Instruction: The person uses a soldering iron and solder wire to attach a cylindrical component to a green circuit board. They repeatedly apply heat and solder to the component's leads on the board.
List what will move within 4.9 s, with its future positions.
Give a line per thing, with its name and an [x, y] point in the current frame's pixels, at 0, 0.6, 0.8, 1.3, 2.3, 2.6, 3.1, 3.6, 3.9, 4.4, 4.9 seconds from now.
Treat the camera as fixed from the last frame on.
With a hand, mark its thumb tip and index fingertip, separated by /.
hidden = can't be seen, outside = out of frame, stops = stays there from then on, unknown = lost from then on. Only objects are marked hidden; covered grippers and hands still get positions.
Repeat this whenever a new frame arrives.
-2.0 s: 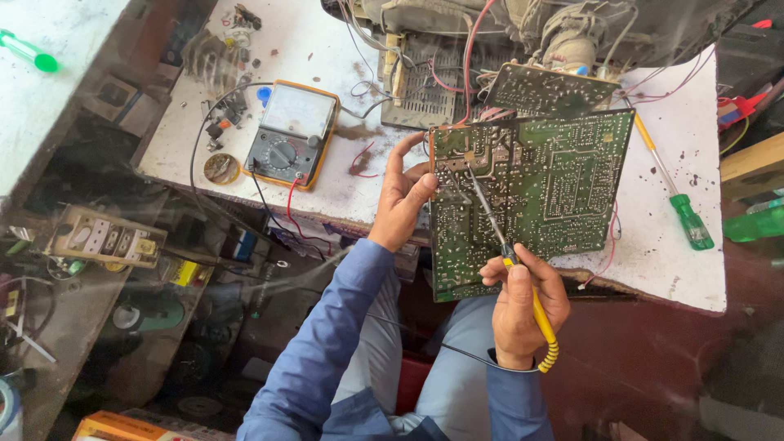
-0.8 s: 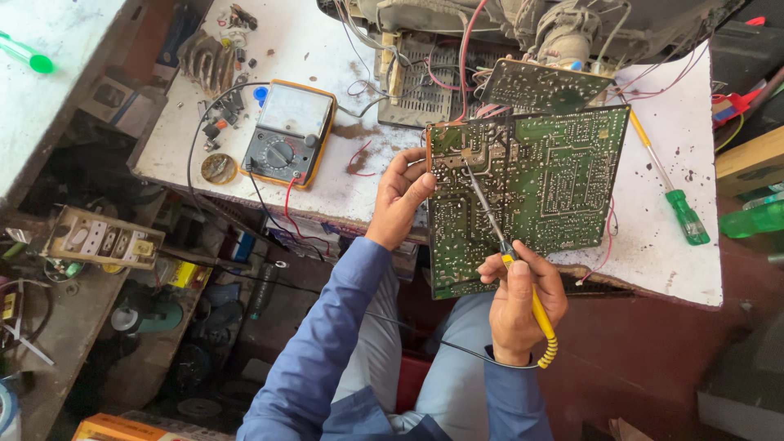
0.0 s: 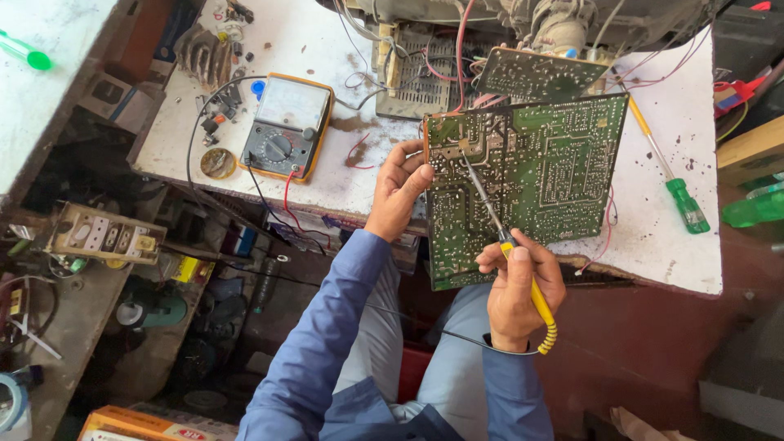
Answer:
yellow-handled soldering iron: [511, 252] [653, 326] [658, 324] [606, 304] [381, 278] [224, 263] [159, 129] [176, 119] [162, 152] stops
large green circuit board: [522, 184] [533, 180] [544, 176] [525, 189] [352, 291] stops
wooden tool drawer: hidden hidden hidden hidden hidden hidden [369, 225] [369, 225] [369, 225] [385, 214] [382, 227]
left hand: [427, 169]/[427, 143] [422, 160]/[420, 139] [422, 156]/[424, 136] [426, 164]/[426, 147] [363, 302]/[367, 291] [243, 289]/[244, 276] [160, 161]/[148, 149] [176, 141]/[166, 129] [170, 183]/[139, 173] [355, 311]/[346, 286] [370, 294]/[361, 275]
right hand: [523, 252]/[517, 234] [676, 334]/[660, 318] [682, 328]/[660, 320] [633, 315]/[615, 292] [361, 286]/[377, 267] [246, 329]/[266, 262] [365, 344]/[368, 331] [394, 344]/[396, 335] [397, 292]/[400, 278] [385, 230]/[401, 204] [390, 261]/[392, 235]

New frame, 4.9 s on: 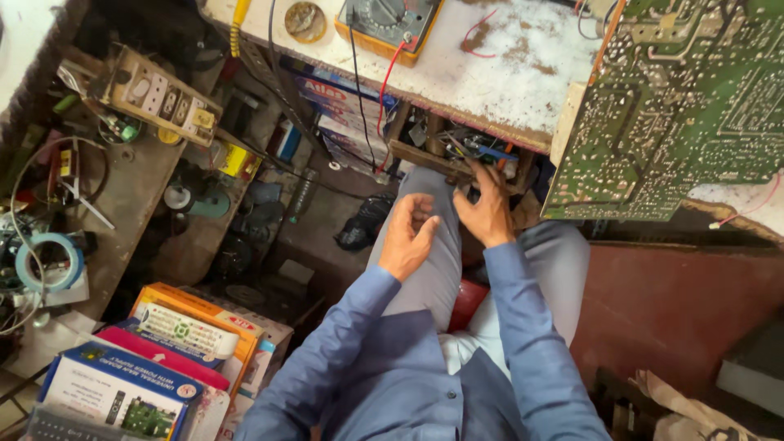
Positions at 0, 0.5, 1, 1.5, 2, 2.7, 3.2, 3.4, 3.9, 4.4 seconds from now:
small whitish boxy component: hidden hidden hidden hidden [424, 224] [382, 250] [422, 253] [422, 254] [446, 261] [452, 217]
blue-handled cutting pliers: [494, 153] [494, 153] [494, 153] [494, 153] [494, 153] hidden hidden hidden hidden [519, 256]
wooden tool drawer: [456, 153] [448, 167] [448, 167] [448, 167] [448, 167] [448, 167] [448, 167] [448, 167] [448, 167] [453, 180]
left hand: [435, 222]/[428, 200] [421, 233]/[418, 218] [450, 226]/[448, 211] [454, 236]/[449, 220] [429, 224]/[427, 208] [402, 249]/[392, 241] [441, 257]/[436, 245] [439, 263]/[436, 250] [454, 240]/[450, 234] [456, 190]/[456, 191]
right hand: [459, 191]/[469, 162] [499, 169]/[511, 169] [500, 167]/[512, 172] [485, 181]/[499, 170] [440, 231]/[439, 222] [458, 175]/[461, 154] [470, 177]/[468, 147] [474, 174]/[466, 150] [474, 182]/[473, 168] [551, 208]/[542, 243]

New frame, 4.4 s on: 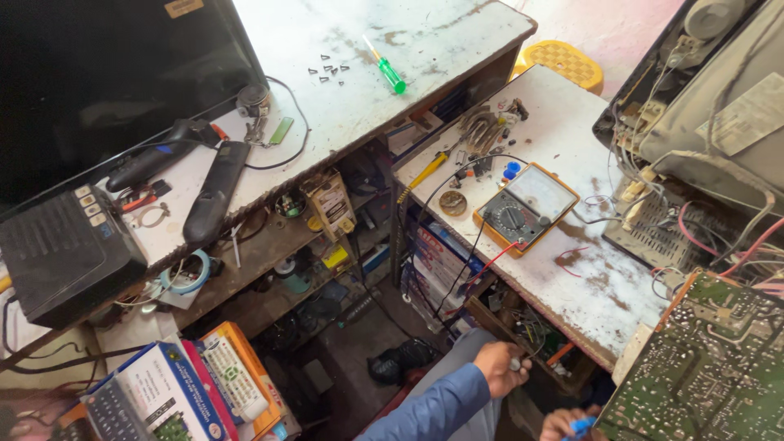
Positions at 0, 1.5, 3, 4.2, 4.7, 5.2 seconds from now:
small whitish boxy component: [516, 365] [492, 365] [500, 359] [521, 345] [515, 339] [430, 333]
blue-handled cutting pliers: [581, 426] [520, 397] outside [549, 382] [549, 380] [533, 302]
wooden tool drawer: [527, 333] [554, 324] stops
left hand: [527, 343]/[526, 344] [502, 375]/[505, 367] [524, 364]/[523, 367] [541, 360]/[548, 330] [533, 354]/[539, 333] [440, 344]/[447, 324]
right hand: [622, 393]/[609, 421] [498, 389]/[504, 387] [525, 434]/[518, 416] [533, 367]/[540, 356] [532, 369]/[529, 369] [530, 297]/[545, 287]

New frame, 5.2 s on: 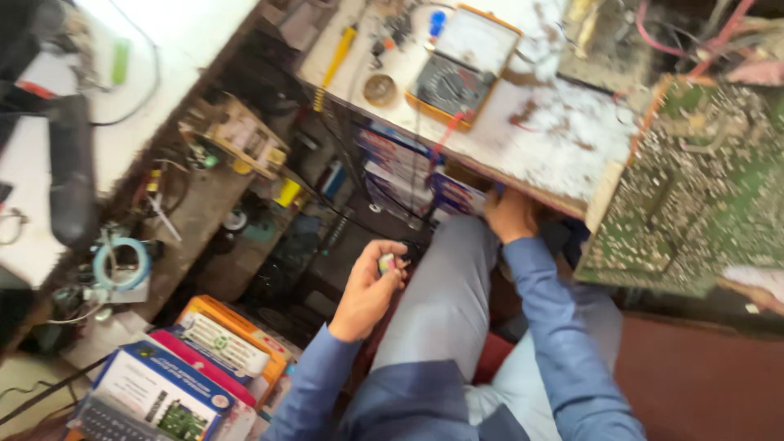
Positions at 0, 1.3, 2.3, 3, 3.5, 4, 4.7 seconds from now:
yellow-handled soldering iron: [345, 40] [413, 85] [703, 275] [626, 259] [593, 242] [577, 218] [575, 214]
small whitish boxy component: [388, 263] [284, 152] hidden [488, 164] [510, 146] stops
small round flux tin: [380, 89] [380, 89] [483, 174] [520, 153] stops
left hand: [402, 271]/[404, 248] [307, 144]/[306, 137] [496, 184]/[469, 158] [500, 182]/[497, 145] [519, 171]/[519, 122] [515, 171]/[511, 125] [514, 171]/[513, 124]
right hand: [493, 188]/[506, 172] [436, 101]/[449, 110] [758, 333]/[722, 292] [652, 280]/[639, 259] [588, 248]/[600, 234] [570, 218]/[577, 204] [572, 213]/[572, 204]

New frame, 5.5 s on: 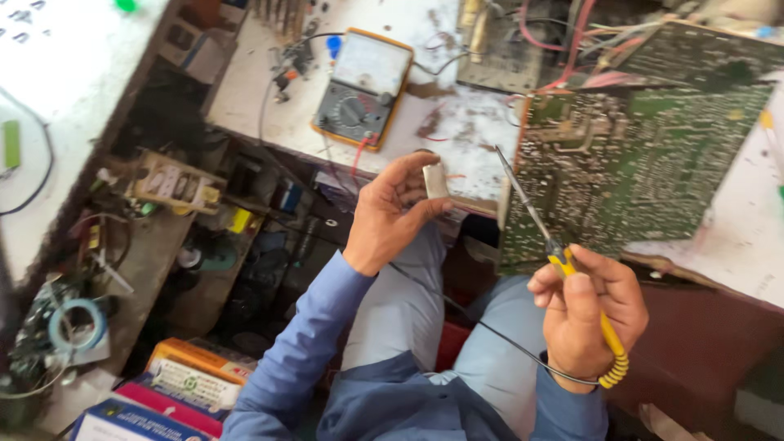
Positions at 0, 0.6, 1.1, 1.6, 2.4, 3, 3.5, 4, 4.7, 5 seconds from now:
yellow-handled soldering iron: [564, 263] [648, 306] [608, 286] [589, 267] stops
small whitish boxy component: [435, 180] [524, 178] [525, 168] stops
left hand: [447, 203]/[438, 158] [540, 199]/[531, 146] [540, 190]/[531, 136] [539, 190]/[529, 137] [541, 190]/[529, 136] [541, 190]/[526, 137] [538, 190]/[527, 136] [541, 190]/[528, 137] [545, 187]/[524, 133] [544, 187]/[523, 131]
right hand: [581, 279]/[581, 252] [674, 332]/[663, 312] [616, 299]/[621, 281] [590, 279]/[598, 261] [588, 279]/[596, 262] [585, 279]/[600, 260] [585, 278]/[601, 254] [581, 275]/[599, 256] stops

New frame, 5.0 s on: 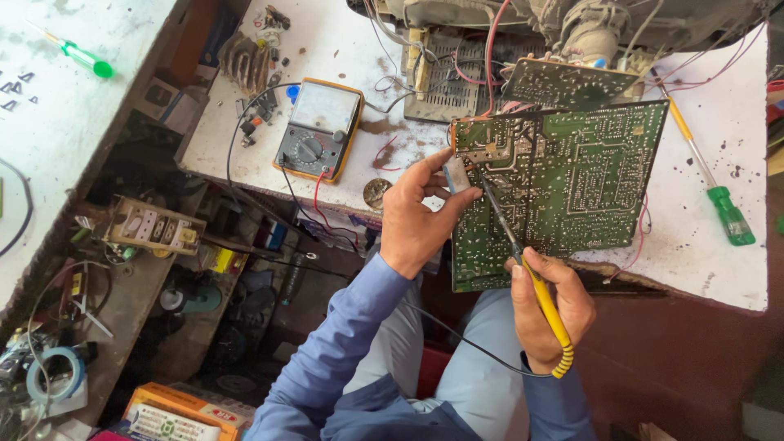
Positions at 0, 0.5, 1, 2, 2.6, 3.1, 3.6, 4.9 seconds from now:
yellow-handled soldering iron: [526, 263] [524, 263] [525, 262] [527, 263] [545, 279] [598, 304] [592, 286] [534, 259]
small whitish boxy component: [457, 174] [456, 175] [455, 175] [458, 175] [408, 187] [293, 261] [463, 180] [459, 177]
left hand: [476, 193]/[450, 146] [476, 193]/[451, 147] [475, 192]/[449, 148] [476, 194]/[447, 150] [423, 216]/[401, 165] [306, 271]/[282, 252] [485, 195]/[456, 154] [480, 192]/[450, 154]
right hand: [519, 269]/[531, 253] [520, 269]/[528, 253] [521, 268]/[530, 253] [523, 266]/[529, 251] [545, 277]/[550, 272] [615, 323]/[611, 308] [604, 299]/[602, 280] [535, 265]/[539, 249]

